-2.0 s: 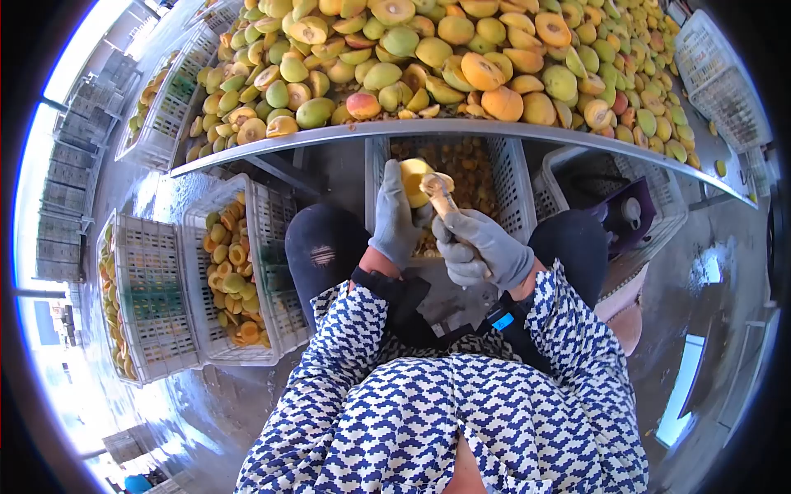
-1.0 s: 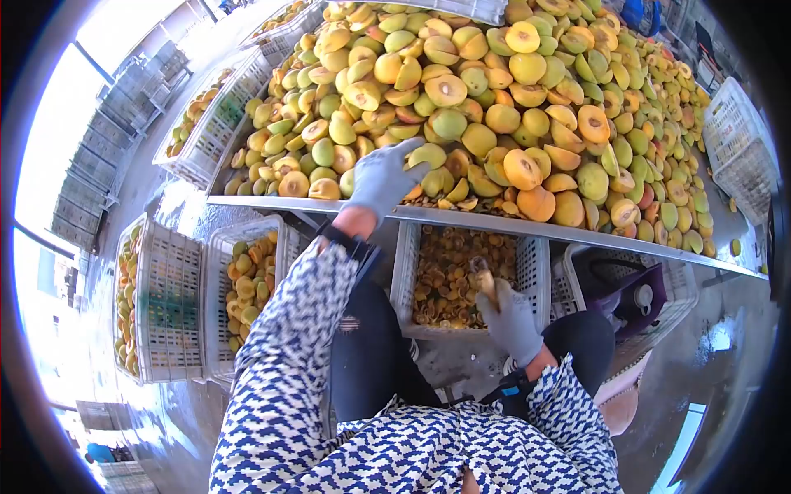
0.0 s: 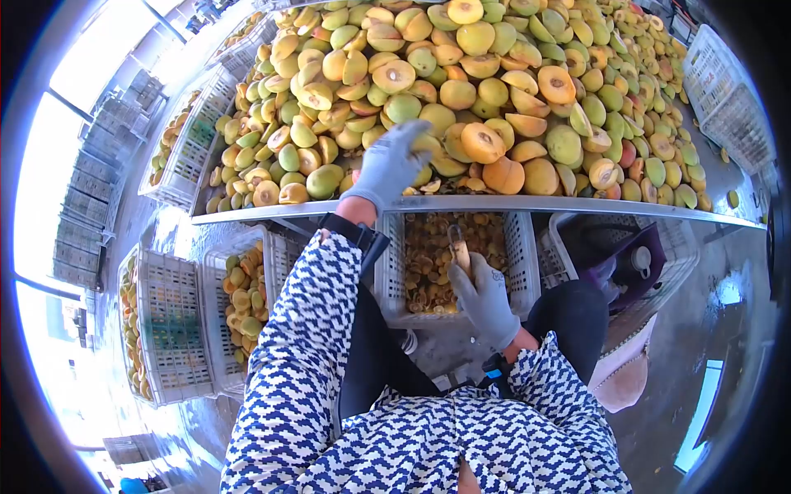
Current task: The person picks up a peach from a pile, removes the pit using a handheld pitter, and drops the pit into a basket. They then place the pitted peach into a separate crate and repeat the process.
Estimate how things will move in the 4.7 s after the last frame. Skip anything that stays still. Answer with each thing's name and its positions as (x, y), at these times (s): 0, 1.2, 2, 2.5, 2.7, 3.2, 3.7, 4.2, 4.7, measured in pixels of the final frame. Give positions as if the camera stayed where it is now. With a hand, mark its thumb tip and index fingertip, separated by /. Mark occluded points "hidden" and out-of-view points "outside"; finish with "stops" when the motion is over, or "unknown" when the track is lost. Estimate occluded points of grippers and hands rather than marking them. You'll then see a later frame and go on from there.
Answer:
wooden-handled pitter: (460, 252) (433, 275) (442, 284) (477, 282) (472, 298) (447, 282) (446, 272) (446, 274) (434, 288)
yellow-orange peach half: (424, 148) (421, 253) (394, 252) (217, 298) hidden hidden hidden hidden hidden
yellow-green peach half: hidden hidden hidden hidden hidden hidden (381, 234) (428, 261) (428, 265)
left hand: (428, 154)/(426, 123) (396, 239)/(417, 237) (360, 237)/(394, 235) (223, 299)/(205, 294) (265, 233)/(257, 219) (306, 159)/(285, 142) (348, 215)/(387, 214) (406, 244)/(428, 235) (414, 247)/(427, 244)
right hand: (450, 276)/(459, 270) (426, 292)/(436, 285) (447, 293)/(442, 310) (479, 300)/(486, 294) (474, 311)/(485, 306) (449, 297)/(459, 284) (439, 292)/(448, 280) (441, 292)/(453, 289) (427, 309)/(430, 318)

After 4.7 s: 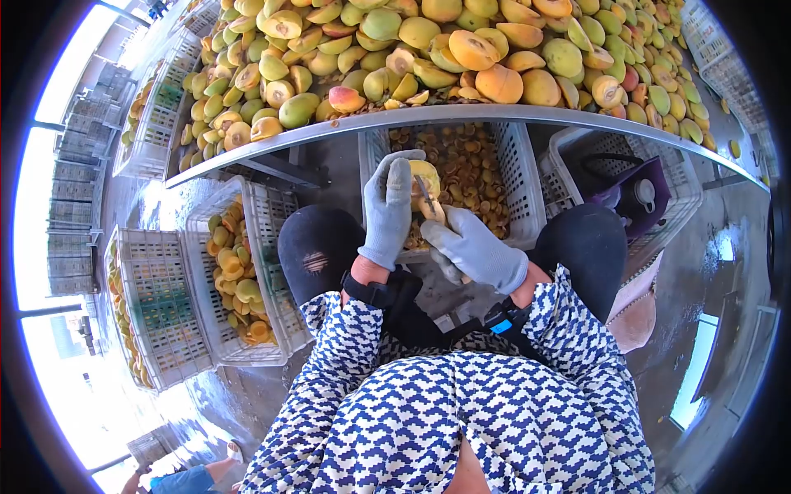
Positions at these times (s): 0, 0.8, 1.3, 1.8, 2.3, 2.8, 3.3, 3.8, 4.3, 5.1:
wooden-handled pitter: (431, 207) (435, 214) (435, 218) (430, 213) (474, 193) (466, 207) (465, 215) (463, 218) (463, 223) (475, 211)
yellow-green peach half: (421, 182) (429, 186) (431, 187) (425, 184) (357, 177) (225, 305) hidden hidden hidden hidden
left hand: (403, 160)/(419, 159) (411, 165)/(425, 161) (421, 169)/(436, 166) (395, 164)/(422, 166) (319, 169)/(350, 157) (220, 303)/(213, 299) (252, 343)/(248, 341) (258, 329)/(258, 325) (265, 326)/(264, 320) (304, 277)/(302, 271)
right hand: (424, 232)/(430, 245) (429, 233)/(434, 250) (427, 237)/(429, 252) (422, 228)/(430, 239) (481, 223)/(478, 214) (481, 227)/(484, 213) (474, 233)/(478, 221) (471, 237)/(476, 221) (468, 239)/(475, 226) (490, 238)/(482, 226)

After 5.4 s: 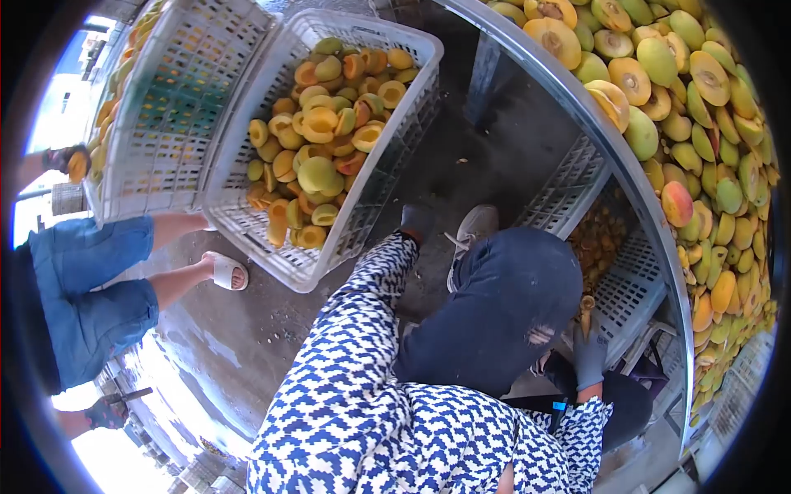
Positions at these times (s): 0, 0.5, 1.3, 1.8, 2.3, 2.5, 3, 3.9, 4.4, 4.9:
wooden-handled pitter: (586, 315) (583, 310) (597, 313) (592, 332) (603, 323) (608, 328) (628, 351) (604, 342) (596, 349) (642, 365)
golden peach half: hidden hidden hidden hidden hidden hidden (620, 342) (622, 329) (619, 341) (621, 358)
left hand: (427, 215)/(426, 209) (430, 221)/(414, 171) (279, 228)/(275, 214) (602, 151)/(600, 118) (668, 96)/(660, 41) (676, 100)/(664, 36) (629, 324)/(635, 311) (638, 321)/(635, 316) (632, 328)/(630, 324) (630, 349)/(630, 329)
right hand: (577, 336)/(578, 320) (576, 333)/(576, 316) (590, 326)/(595, 310) (587, 347)/(590, 340) (594, 342)/(597, 324) (596, 346)/(602, 328) (612, 363)/(620, 348) (575, 350)/(589, 333) (578, 355)/(578, 339) (627, 368)/(622, 360)

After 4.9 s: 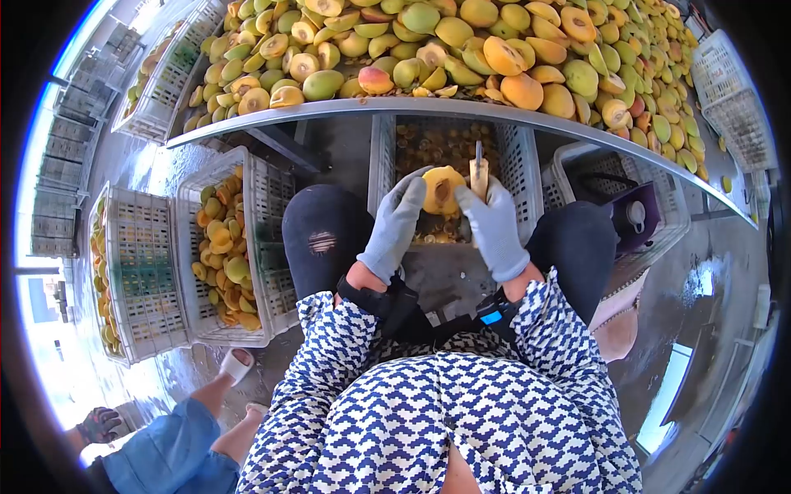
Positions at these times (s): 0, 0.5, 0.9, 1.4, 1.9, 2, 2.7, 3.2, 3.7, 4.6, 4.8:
wooden-handled pitter: (478, 174) (434, 204) (422, 201) (417, 207) (416, 209) (418, 215) (461, 190) (533, 158) (519, 161) (499, 157) (510, 159)
golden peach half: (442, 190) (410, 185) (406, 182) (406, 182) (410, 182) (417, 188) (200, 213) hidden hidden hidden hidden
large yellow peach half: hidden hidden hidden hidden hidden hidden hidden hidden (414, 47) (459, 182) (451, 174)
left hand: (415, 176)/(426, 168) (390, 162)/(413, 160) (372, 161)/(400, 157) (378, 162)/(400, 161) (387, 159)/(405, 159) (385, 163)/(412, 162) (200, 194)/(174, 190) (486, 67)/(468, 29) (440, 83)/(408, 28) (460, 187)/(456, 167) (463, 187)/(456, 161)
right hand: (454, 190)/(457, 191) (429, 219)/(437, 213) (416, 214)/(427, 204) (407, 224)/(420, 213) (406, 222)/(410, 219) (416, 234)/(418, 246) (454, 203)/(467, 203) (524, 167)/(518, 175) (506, 174)/(505, 179) (486, 172)/(487, 180) (494, 174)/(497, 175)

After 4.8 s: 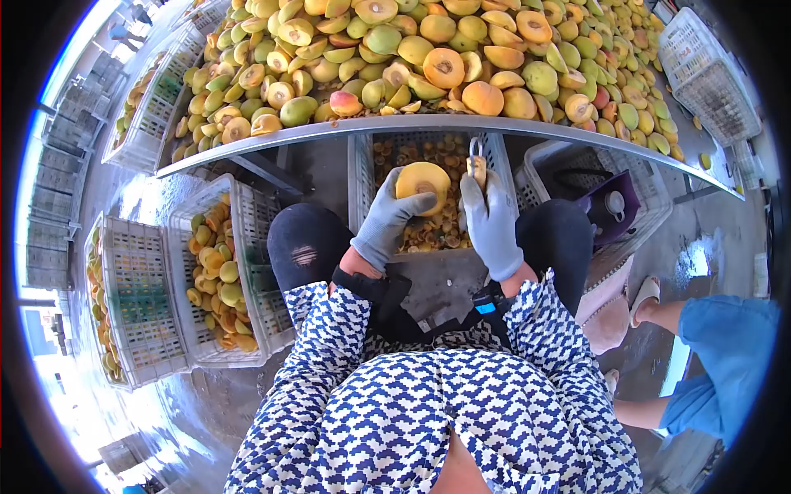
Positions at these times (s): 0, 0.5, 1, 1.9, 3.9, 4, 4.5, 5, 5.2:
wooden-handled pitter: (476, 168) (434, 198) (423, 201) (413, 197) (409, 230) (408, 228) (421, 239) (400, 230) (404, 203)
large yellow peach half: (423, 188) (416, 182) (412, 179) (404, 177) (405, 205) (407, 213) (422, 218) (402, 201) (350, 176)
left hand: (434, 198)/(428, 175) (385, 160)/(410, 157) (384, 159)/(402, 158) (385, 163)/(393, 161) (397, 184)/(403, 185) (406, 187)/(408, 192) (393, 224)/(396, 212) (383, 174)/(409, 172) (310, 159)/(347, 155)
right hand: (462, 184)/(465, 184) (428, 212)/(443, 208) (416, 215)/(430, 212) (409, 219)/(422, 211) (400, 246)/(404, 254) (402, 249)/(406, 257) (395, 260)/(402, 266) (404, 243)/(407, 256) (402, 227)/(411, 235)

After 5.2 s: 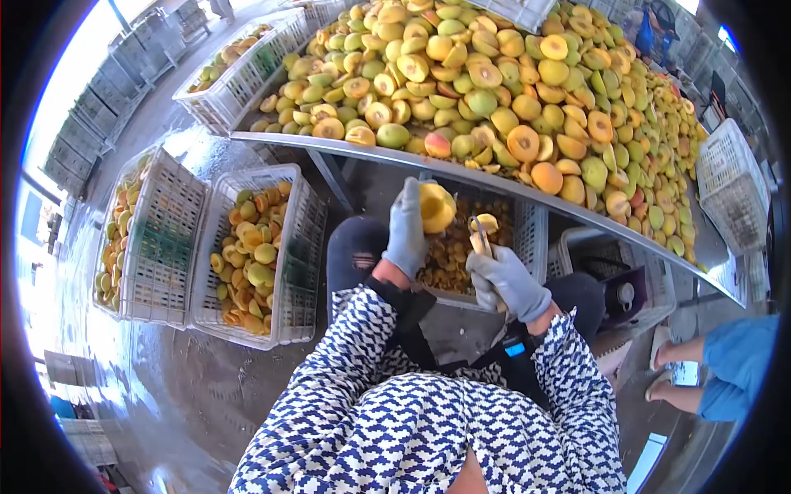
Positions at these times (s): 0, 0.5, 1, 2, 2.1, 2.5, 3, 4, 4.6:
wooden-handled pitter: (480, 242) (480, 246) (518, 211) (486, 222) (482, 225) (461, 236) (448, 240) (472, 259) (467, 248)
round yellow peach half: (484, 74) (484, 74) (485, 66) (451, 216) (445, 214) (448, 215) (447, 214) (267, 204) hidden
left hand: (408, 182)/(434, 190) (264, 188)/(244, 176) (498, 80)/(474, 71) (439, 201)/(449, 201) (420, 193)/(443, 192) (422, 192)/(442, 196) (429, 193)/(441, 196) (254, 191)/(260, 185) (308, 137)/(303, 125)
right hand: (473, 260)/(477, 269) (476, 260)/(487, 254) (515, 229)/(518, 225) (482, 236)/(481, 232) (473, 250)/(476, 239) (457, 249)/(465, 247) (440, 251)/(446, 247) (468, 269)/(480, 264) (469, 261)/(459, 241)

